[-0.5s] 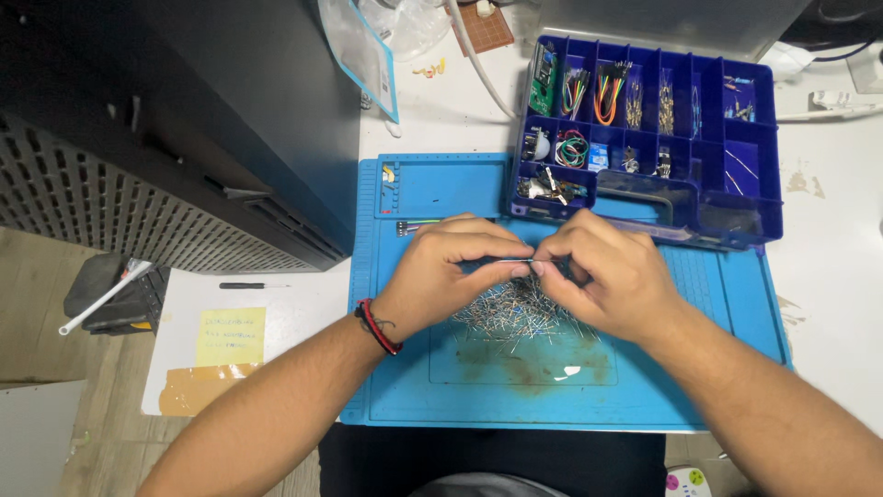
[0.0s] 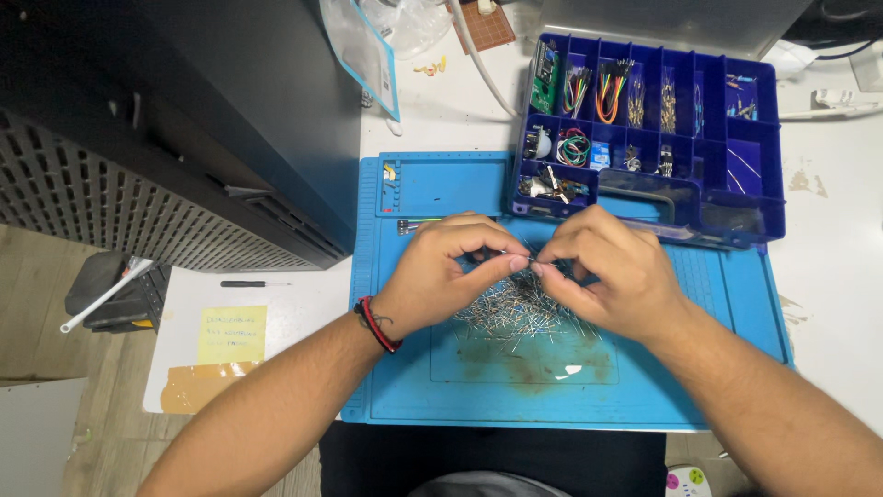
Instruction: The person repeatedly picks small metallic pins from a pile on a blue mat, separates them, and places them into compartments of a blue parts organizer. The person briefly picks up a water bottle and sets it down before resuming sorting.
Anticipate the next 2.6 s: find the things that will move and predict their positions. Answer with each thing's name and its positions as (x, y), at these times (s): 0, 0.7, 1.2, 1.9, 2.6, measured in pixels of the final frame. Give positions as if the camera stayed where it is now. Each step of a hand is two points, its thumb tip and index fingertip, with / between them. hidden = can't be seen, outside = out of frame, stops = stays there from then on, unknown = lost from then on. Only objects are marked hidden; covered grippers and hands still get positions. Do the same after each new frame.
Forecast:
thin metal pin with blue resistor body: (528, 258) (526, 247) (707, 90) (719, 92) hidden
left hand: (523, 261)/(528, 257) (517, 251)/(518, 227) (498, 226)/(505, 217) (499, 228)/(507, 223) (475, 233)/(509, 227)
right hand: (538, 260)/(541, 259) (549, 250)/(555, 250) (727, 111)/(734, 115) (738, 106)/(746, 110) (676, 156)/(719, 151)

